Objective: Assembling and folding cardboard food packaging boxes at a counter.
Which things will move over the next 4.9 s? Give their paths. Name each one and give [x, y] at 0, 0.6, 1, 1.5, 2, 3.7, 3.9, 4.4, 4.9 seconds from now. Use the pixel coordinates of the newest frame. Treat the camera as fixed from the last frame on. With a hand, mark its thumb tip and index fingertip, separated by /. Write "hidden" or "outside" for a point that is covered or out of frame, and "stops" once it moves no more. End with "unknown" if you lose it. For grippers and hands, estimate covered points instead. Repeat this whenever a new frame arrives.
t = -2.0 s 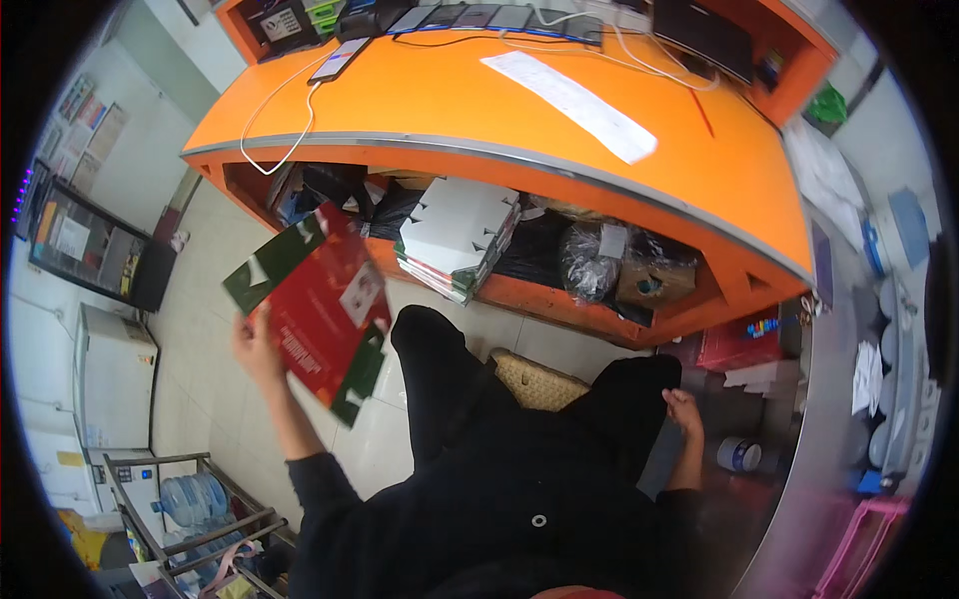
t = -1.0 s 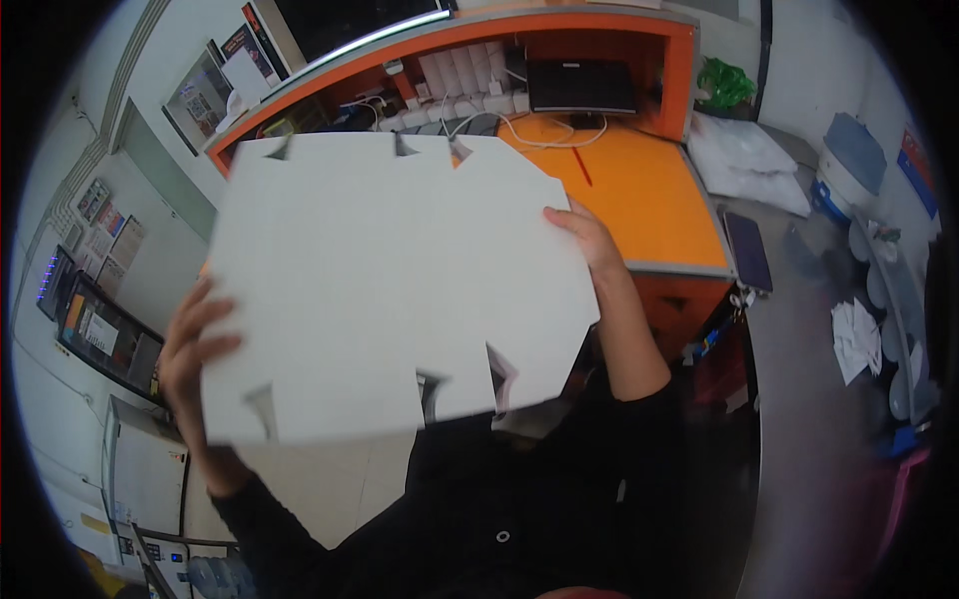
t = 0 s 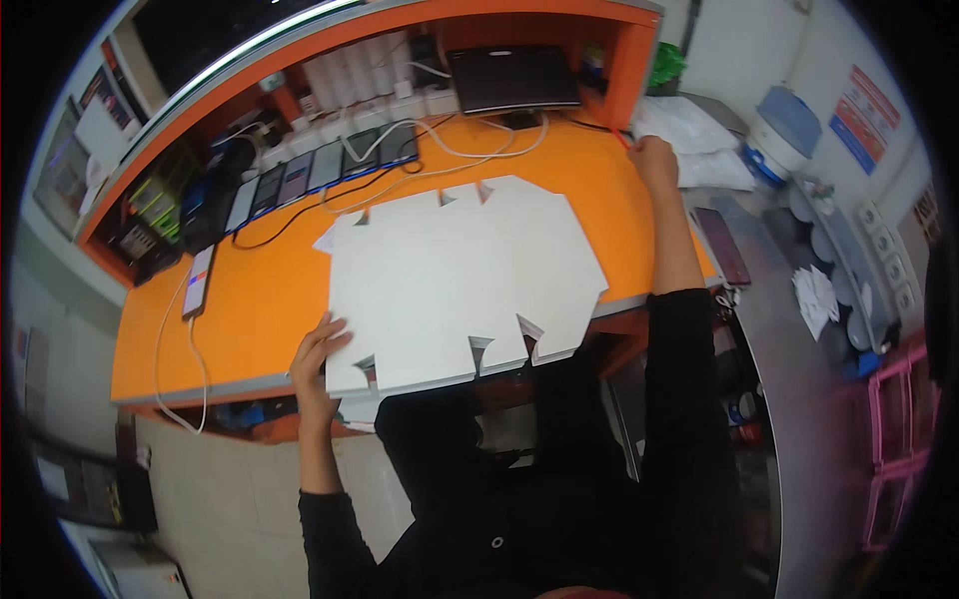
stack of flat cardboard box blanks: [457, 282] [468, 283] [458, 287] [465, 283] [455, 287] [555, 251] stops
red pen: [623, 141] [785, 274] [788, 290] stops
left hand: [356, 356]/[348, 334] [365, 362]/[351, 322] [354, 361]/[339, 323] [310, 338]/[337, 317] [350, 332]/[321, 305] [617, 403]/[614, 352] [570, 368]/[585, 346] [543, 333]/[556, 276] unknown
right hand: [632, 147]/[636, 148] [784, 272]/[798, 266] [722, 288]/[738, 240] [701, 214]/[704, 207] [603, 326]/[614, 312] [689, 198]/[678, 188] [657, 256]/[653, 229] [574, 332]/[577, 302] [573, 330]/[576, 299]

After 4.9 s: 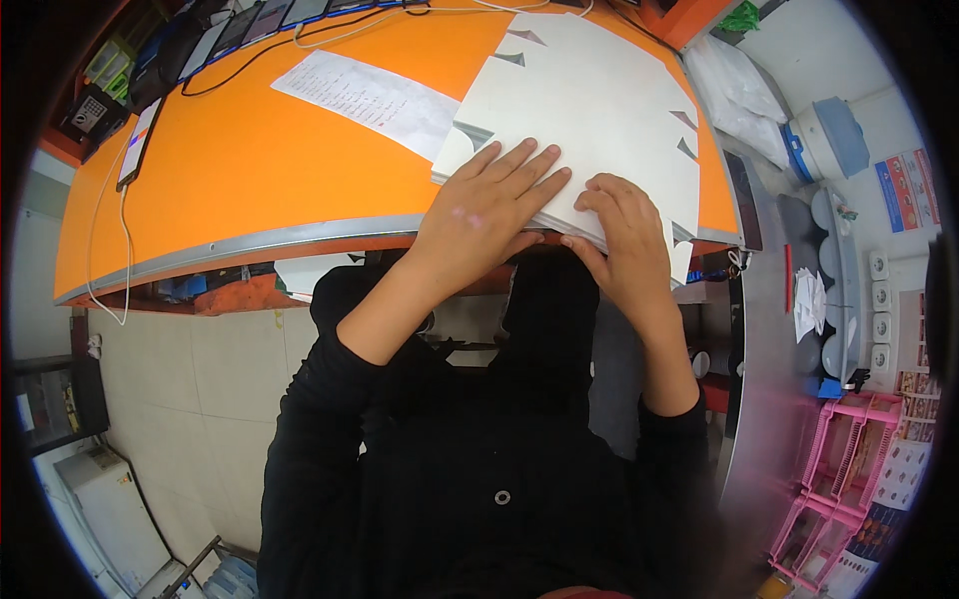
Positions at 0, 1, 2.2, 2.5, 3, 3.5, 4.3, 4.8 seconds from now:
right hand: [571, 234]/[585, 200] [569, 237]/[584, 207] [577, 233]/[592, 201] [567, 255]/[563, 210] [605, 251]/[600, 234] [592, 216]/[597, 210] [596, 271]/[601, 237] [629, 242]/[631, 211]

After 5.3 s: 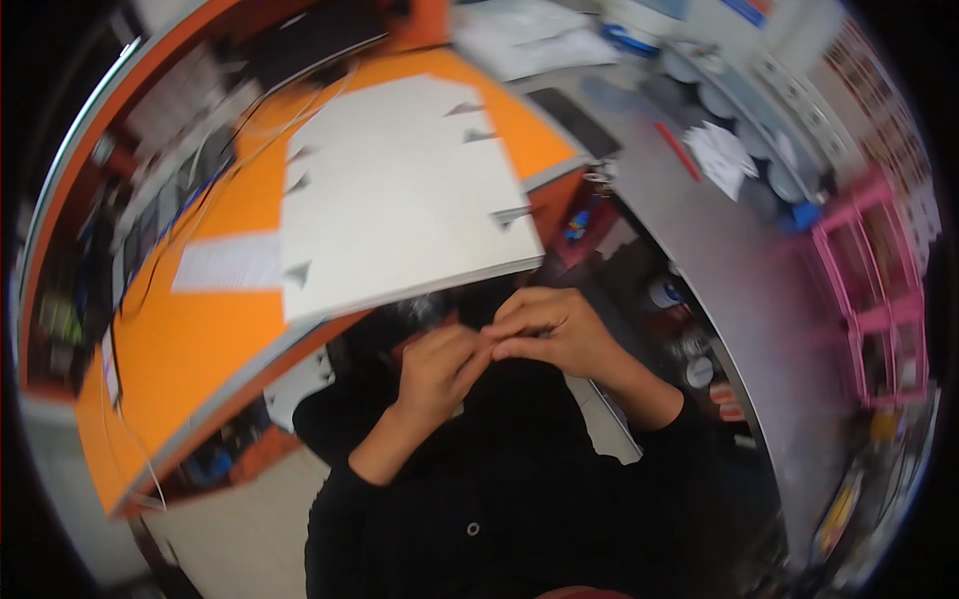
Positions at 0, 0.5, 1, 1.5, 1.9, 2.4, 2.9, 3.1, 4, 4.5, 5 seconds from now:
stack of flat cardboard box blanks: [397, 202] [409, 179] [383, 184] [320, 286] [261, 314] [296, 309] stops
left hand: [495, 343]/[493, 338] [492, 300]/[483, 255] [439, 254]/[459, 194] [211, 387]/[212, 349] [127, 349]/[123, 315] [368, 183]/[356, 159] stops
right hand: [503, 347]/[492, 328] [747, 155]/[746, 153] [697, 148]/[709, 124] [395, 316]/[364, 295] [368, 285]/[357, 242] [390, 286]/[384, 238] [395, 293]/[390, 240] [397, 295]/[391, 242] stops

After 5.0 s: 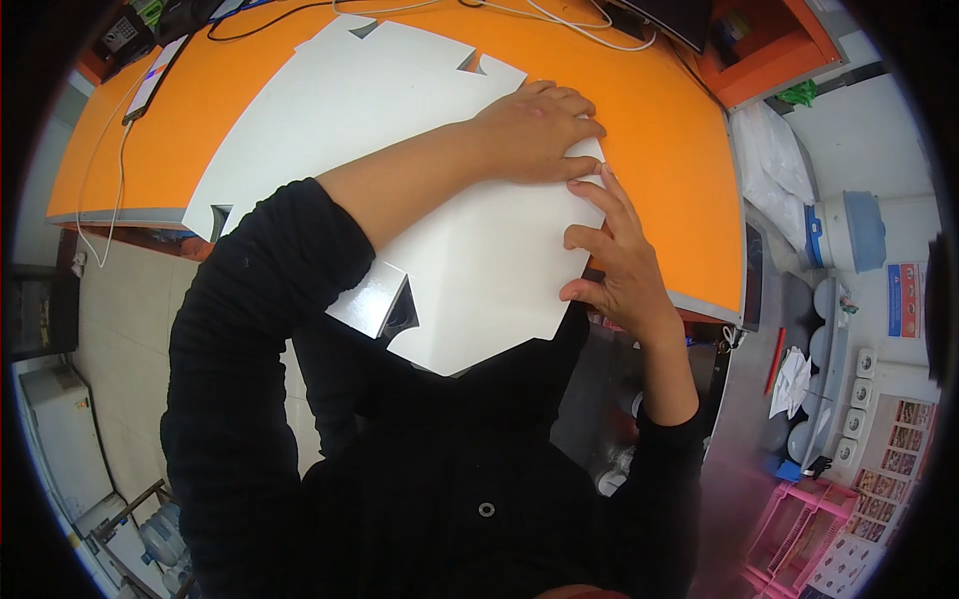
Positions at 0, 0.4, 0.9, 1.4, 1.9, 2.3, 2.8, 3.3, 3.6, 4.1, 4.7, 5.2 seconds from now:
stack of flat cardboard box blanks: [408, 195] [409, 192] [413, 188] [416, 187] [417, 184] [416, 184] [412, 183] [417, 177] [420, 174] [423, 198] [428, 206] [412, 198]
right hand: [547, 295]/[570, 242] [550, 293]/[579, 233] [583, 248]/[590, 225] [590, 231]/[587, 213] [618, 244]/[615, 235] [591, 234]/[590, 221] [593, 236]/[594, 227] [615, 249]/[616, 239] [630, 256]/[631, 252] [597, 292]/[586, 290] [538, 297]/[530, 290] [508, 287]/[500, 284]

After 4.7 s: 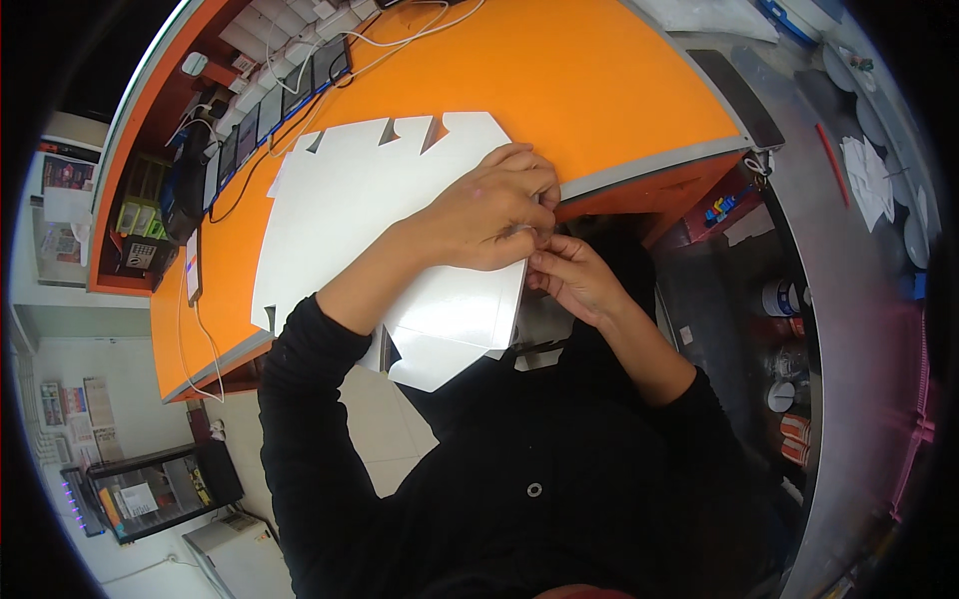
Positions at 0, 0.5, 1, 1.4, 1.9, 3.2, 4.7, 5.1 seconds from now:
stack of flat cardboard box blanks: [390, 240] [395, 240] [402, 223] [387, 227] [426, 165] [415, 195] [417, 223] [409, 220]
left hand: [517, 242]/[525, 230] [528, 245]/[530, 229] [523, 243]/[526, 230] [545, 224]/[523, 221] [634, 72]/[597, 74] [424, 260]/[418, 249] [431, 286]/[416, 250] [419, 264]/[405, 255]
right hand: [534, 250]/[523, 249] [533, 259]/[527, 260] [857, 166]/[857, 163] [853, 188]/[854, 180] [850, 137]/[850, 115] [467, 236]/[462, 231] [467, 234]/[440, 221] [467, 247]/[461, 235]

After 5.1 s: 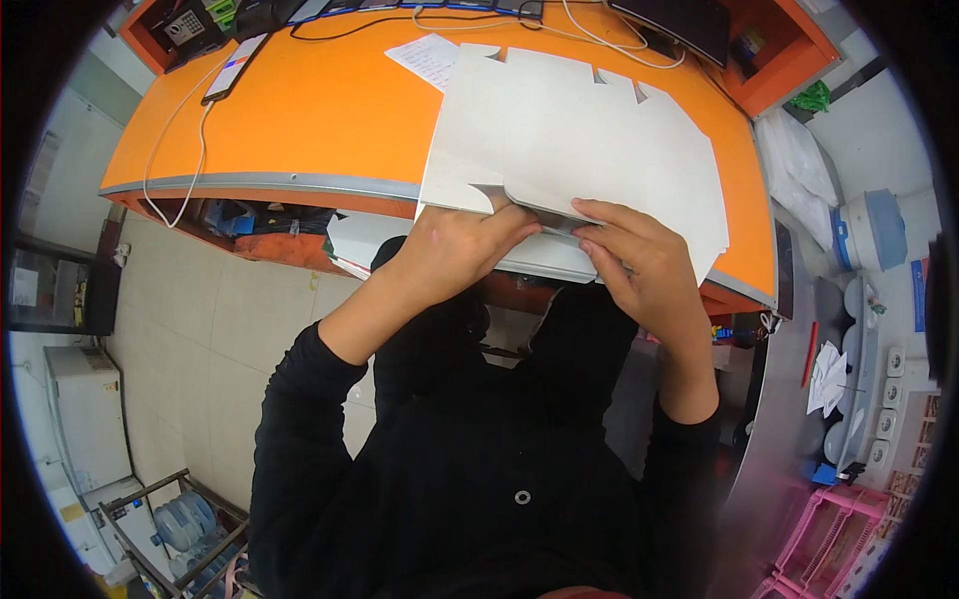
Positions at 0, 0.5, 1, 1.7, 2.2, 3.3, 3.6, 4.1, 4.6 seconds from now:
stack of flat cardboard box blanks: [566, 187] [562, 184] [566, 183] [612, 134] stops
single cardboard box blank: [572, 150] [565, 141] [570, 149] [580, 141] [560, 246] [620, 56] [589, 213] [554, 228] [535, 222]
left hand: [532, 225]/[528, 209] [541, 274]/[551, 266] [514, 249]/[518, 222] [531, 294]/[536, 271] [504, 278]/[510, 240] [417, 50]/[368, 10] [553, 184]/[577, 109] [563, 216]/[582, 160] [545, 223]/[574, 177]
right hand: [587, 243]/[586, 230] [606, 233]/[577, 217] [603, 249]/[597, 224] [610, 230]/[595, 203] [528, 179]/[468, 121] [760, 161]/[781, 131] [710, 194]/[707, 171] [672, 204]/[682, 179] [538, 140]/[553, 109]

